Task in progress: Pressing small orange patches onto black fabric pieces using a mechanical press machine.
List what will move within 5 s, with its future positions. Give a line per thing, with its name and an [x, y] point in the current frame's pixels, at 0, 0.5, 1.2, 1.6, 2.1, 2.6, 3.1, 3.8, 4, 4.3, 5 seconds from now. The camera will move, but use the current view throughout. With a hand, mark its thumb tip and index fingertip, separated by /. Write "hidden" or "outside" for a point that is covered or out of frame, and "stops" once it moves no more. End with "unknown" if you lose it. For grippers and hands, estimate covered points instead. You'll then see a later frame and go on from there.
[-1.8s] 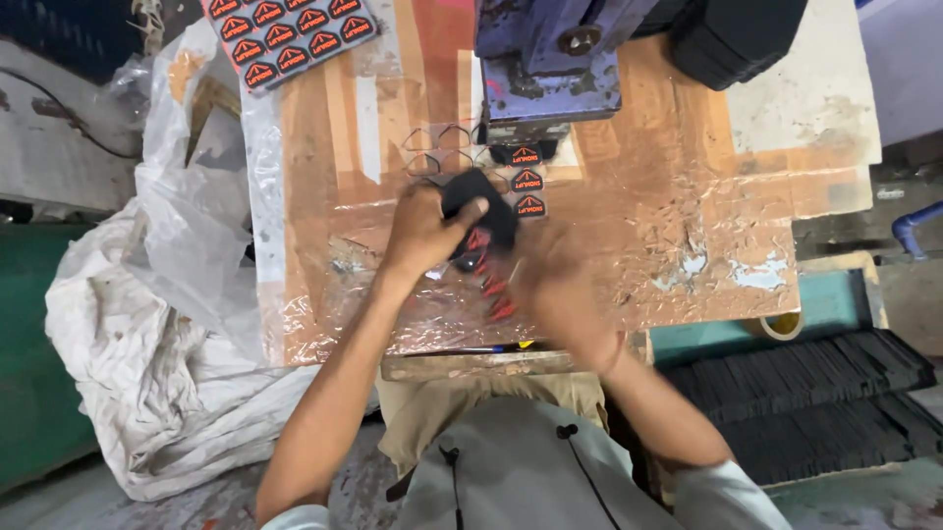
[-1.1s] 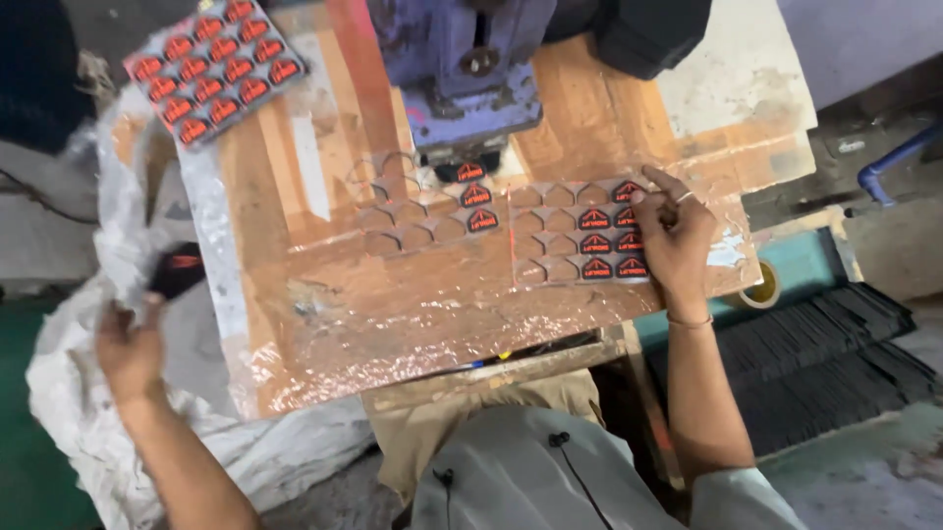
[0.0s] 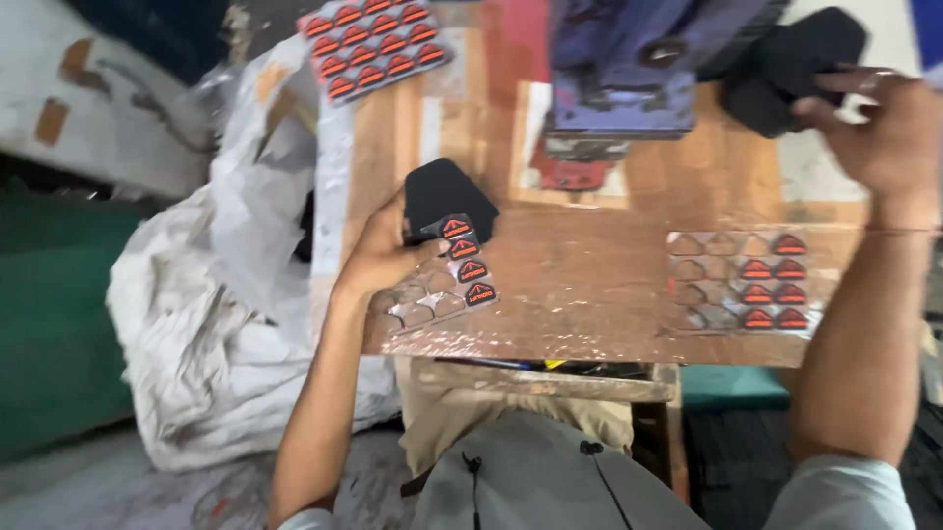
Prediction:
clear sheet of orange patches: [740, 281] [740, 281] [740, 281] [729, 282] [609, 231] [560, 176] stops
clear sheet of orange patches: [439, 277] [410, 279] [383, 260] [383, 260] [383, 260] [383, 260] [383, 260] [407, 268] [327, 290] [493, 323] [504, 343]
black fabric piece: [446, 202] [422, 206] [398, 196] [398, 196] [398, 196] [398, 196] [398, 196] [408, 199] [313, 230] [505, 251] [510, 248]
black fabric piece: [810, 52] [583, 211] [577, 174] stops
left hand: [446, 243]/[440, 177] [461, 218]/[413, 139] [547, 228]/[545, 179] [548, 233]/[550, 184] [547, 248]/[546, 208] [541, 224]/[549, 177] [542, 220]/[548, 175] [429, 218]/[370, 178] [323, 244]/[310, 234] [514, 276]/[509, 246] [516, 244]/[511, 236]
right hand: [807, 110]/[824, 88] [571, 311]/[597, 244] [581, 236]/[596, 176] [733, 274]/[839, 240] [669, 233]/[658, 224] [615, 188]/[625, 155] [613, 192]/[628, 156] [642, 260]/[649, 223] [652, 297]/[651, 279] [535, 294]/[536, 263] [581, 350]/[584, 352]

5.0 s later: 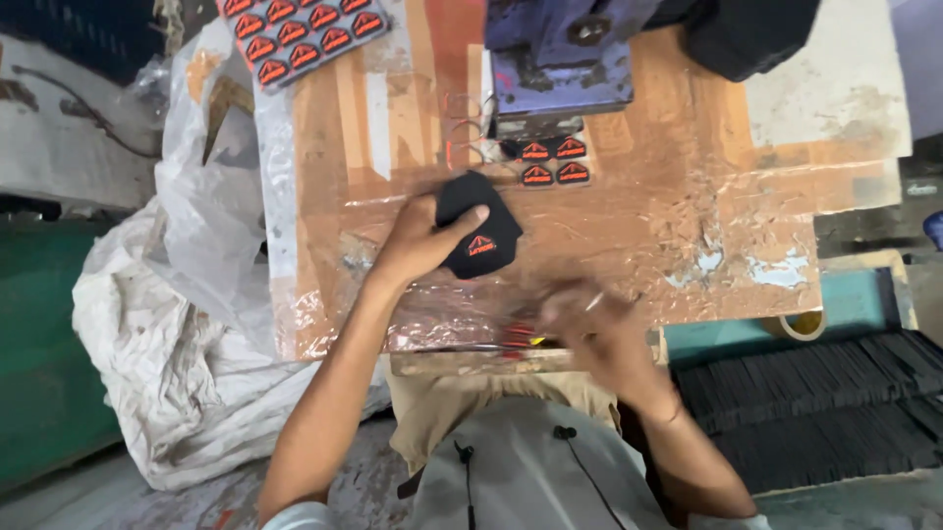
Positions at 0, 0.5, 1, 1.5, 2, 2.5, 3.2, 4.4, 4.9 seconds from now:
clear sheet of orange patches: [519, 150] [519, 150] [557, 156] [511, 149] [360, 231] [326, 227] stops
clear sheet of orange patches: [479, 327] [676, 216] [729, 236] [738, 237] stops
black fabric piece: [477, 225] [203, 241] hidden hidden hidden hidden hidden hidden hidden
black fabric piece: [530, 146] [530, 146] [565, 130] [479, 93] [346, 185] [325, 186] stops
black fabric piece: hidden hidden hidden outside [654, 60] [534, 136] [528, 143] [555, 205] [535, 128]
left hand: [483, 219]/[478, 210] [172, 253]/[119, 244] [565, 141]/[542, 64] [507, 139]/[475, 54] [364, 227]/[329, 162] [514, 175]/[502, 112] [515, 164]/[491, 85] [484, 247]/[450, 172] [504, 163]/[501, 120]
right hand: [558, 327]/[561, 329] [731, 200]/[758, 163] [783, 214]/[799, 184] [752, 44]/outside [814, 92]/[827, 83] [532, 205]/[553, 134] [542, 208]/[558, 149] [560, 303]/[565, 247] [553, 197]/[566, 126]

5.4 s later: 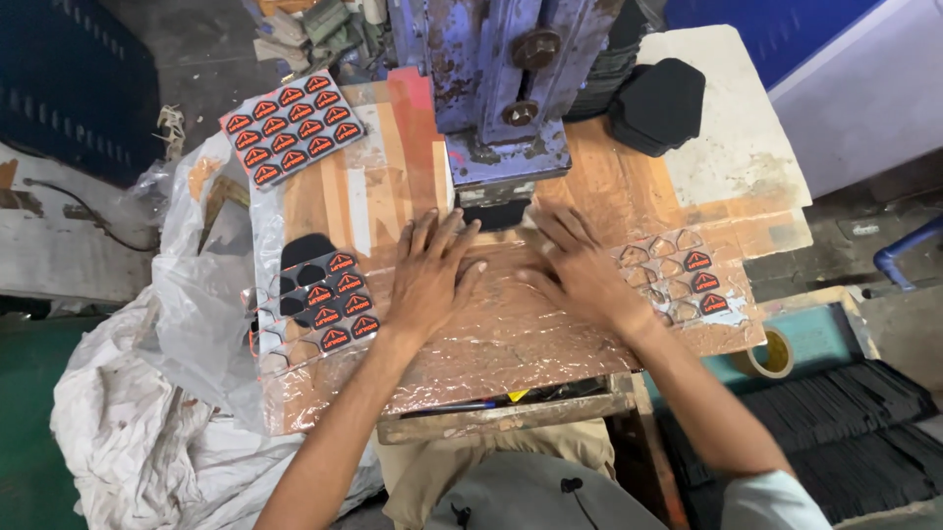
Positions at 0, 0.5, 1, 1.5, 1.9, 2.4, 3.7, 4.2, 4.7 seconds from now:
clear sheet of orange patches: [317, 309] [317, 309] [317, 309] [317, 309] [317, 309] [317, 309] [450, 424] [618, 235] [640, 259]
clear sheet of orange patches: [670, 278] [663, 312] [465, 226] [454, 232] [454, 230] [458, 219] [458, 219] [458, 219] [479, 233]
black fabric piece: [314, 275] [314, 275] [314, 275] [314, 275] [314, 275] [314, 275] [453, 288] [298, 266] hidden
left hand: [483, 267]/[474, 224] [481, 271]/[473, 227] [480, 273]/[472, 225] [472, 271]/[468, 227] [473, 270]/[469, 226] [469, 275]/[460, 237] [474, 276]/[466, 274] [338, 287]/[330, 259] [490, 211]/[454, 150]
right hand: [523, 275]/[529, 229] [667, 321]/[661, 299] [518, 232]/[517, 218] [508, 240]/[512, 222] [507, 240]/[512, 221] [517, 247]/[517, 226] [514, 430]/[508, 425] [653, 253]/[665, 228] [689, 252]/[695, 230]

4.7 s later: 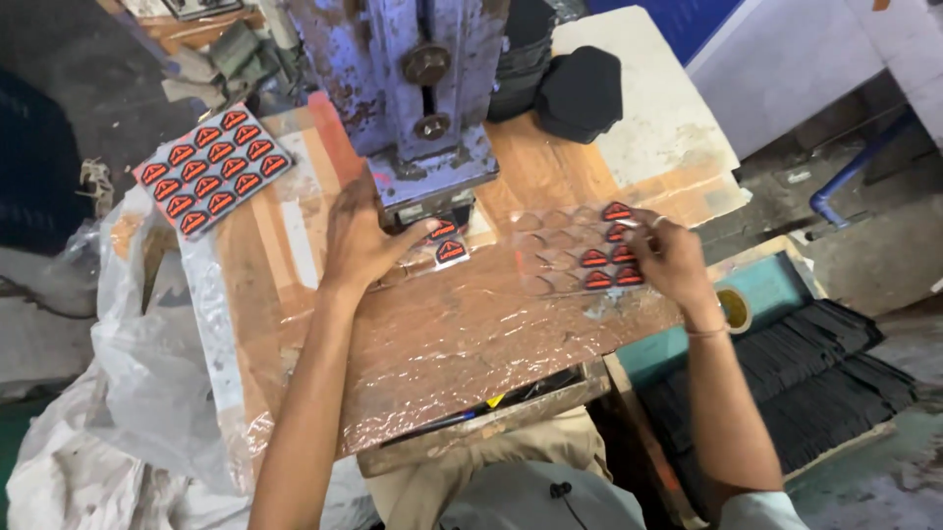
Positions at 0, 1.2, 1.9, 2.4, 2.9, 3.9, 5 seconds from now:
clear sheet of orange patches: [581, 250] [596, 254] [596, 254] [544, 290] [416, 228] [409, 224] [370, 230]
clear sheet of orange patches: [423, 243] [260, 367] [260, 367] [260, 367] [260, 367] [260, 367] [396, 350]
black fabric piece: [432, 222] [290, 306] [290, 306] [290, 306] [290, 306] [290, 306] [394, 301]
left hand: [428, 220]/[380, 164] [423, 266]/[390, 215] [434, 275]/[410, 232] [433, 281]/[409, 235] [439, 285]/[416, 240] [431, 282]/[410, 236] [393, 299]/[404, 295]
right hand: [632, 234]/[636, 211] [454, 283]/[452, 220] [498, 277]/[511, 256] [600, 288]/[594, 265] [478, 215]/[478, 187] [480, 223]/[479, 195] [421, 322]/[418, 301]

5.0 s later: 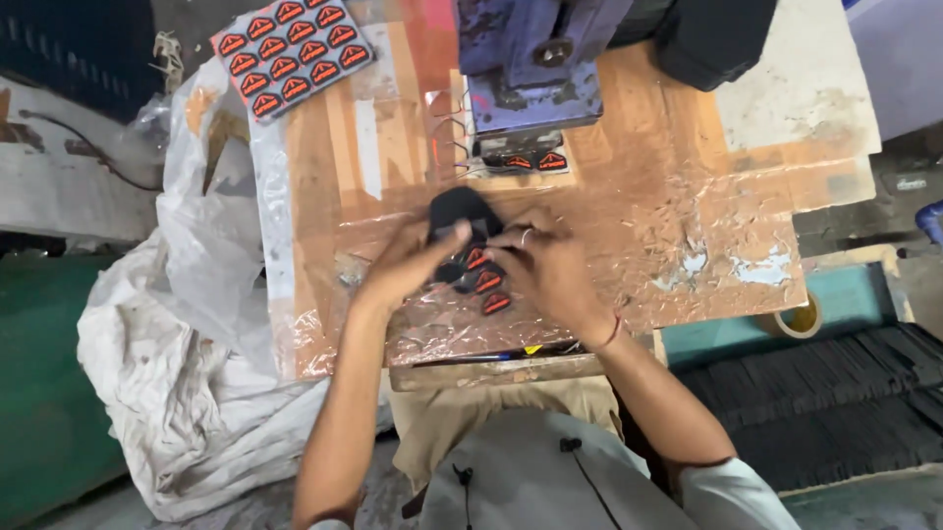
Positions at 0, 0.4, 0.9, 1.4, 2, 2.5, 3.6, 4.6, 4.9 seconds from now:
clear sheet of orange patches: [494, 147] [494, 147] [494, 147] [494, 147] [532, 231] [315, 228] stops
clear sheet of orange patches: [460, 283] [447, 327] [666, 248] [682, 251] [731, 237] [731, 237] [731, 237] [454, 177] [469, 134]
black fabric piece: [466, 231] [476, 250] [370, 254] hidden hidden hidden hidden hidden hidden
black fabric piece: [513, 160] [513, 160] [513, 160] [513, 160] [522, 214] [301, 213] stops
black fabric piece: hidden hidden hidden hidden outside [551, 220] [526, 146] stops
left hand: [465, 229]/[474, 227] [472, 225]/[466, 218] [370, 255]/[323, 204] [408, 189]/[340, 135] [477, 249]/[505, 217] [365, 279]/[314, 207] [510, 213]/[497, 156] [506, 205]/[499, 175] [506, 208]/[496, 156]
right hand: [490, 259]/[491, 236] [486, 354]/[481, 344] [712, 195]/[707, 190] [761, 202]/[760, 192] [721, 67]/[758, 12] [552, 317]/[562, 261] [539, 211]/[549, 153] [505, 176]/[493, 156] [541, 157]/[547, 145]

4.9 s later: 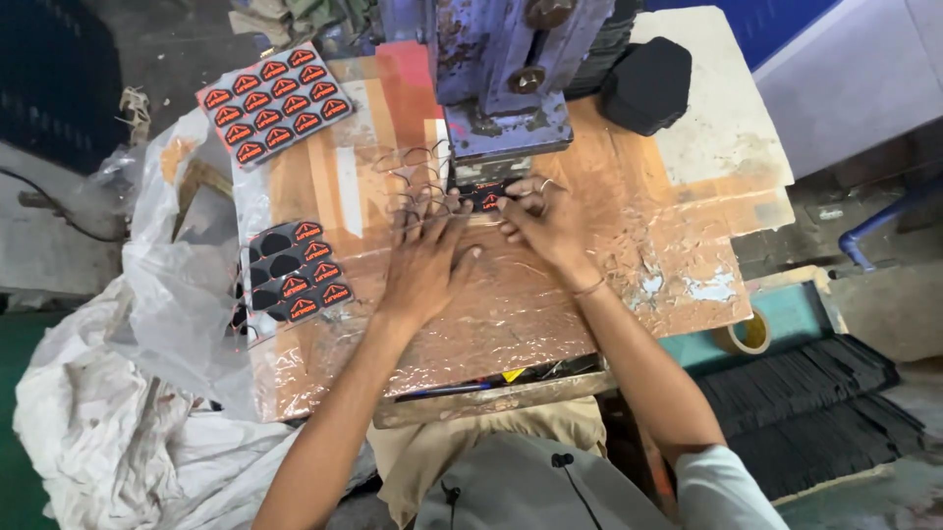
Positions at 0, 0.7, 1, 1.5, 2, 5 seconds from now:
clear sheet of orange patches: [287, 277] [287, 277] [287, 277] [287, 277] [306, 318] hidden
clear sheet of orange patches: [439, 184] [435, 181] [438, 178] [441, 178] [441, 178] [337, 267]
black fabric piece: [284, 266] [284, 266] [284, 266] [284, 266] [291, 318] hidden
black fabric piece: [485, 194] [485, 194] [485, 194] [485, 194] [485, 194] [334, 242]
left hand: [477, 250]/[465, 203] [477, 247]/[467, 202] [477, 247]/[468, 200] [464, 252]/[451, 204] [331, 331]/[303, 315] [348, 300]/[322, 249]
right hand: [506, 203]/[510, 192] [506, 209]/[506, 193] [507, 210]/[508, 195] [517, 215]/[516, 199] [487, 336]/[483, 282] unknown

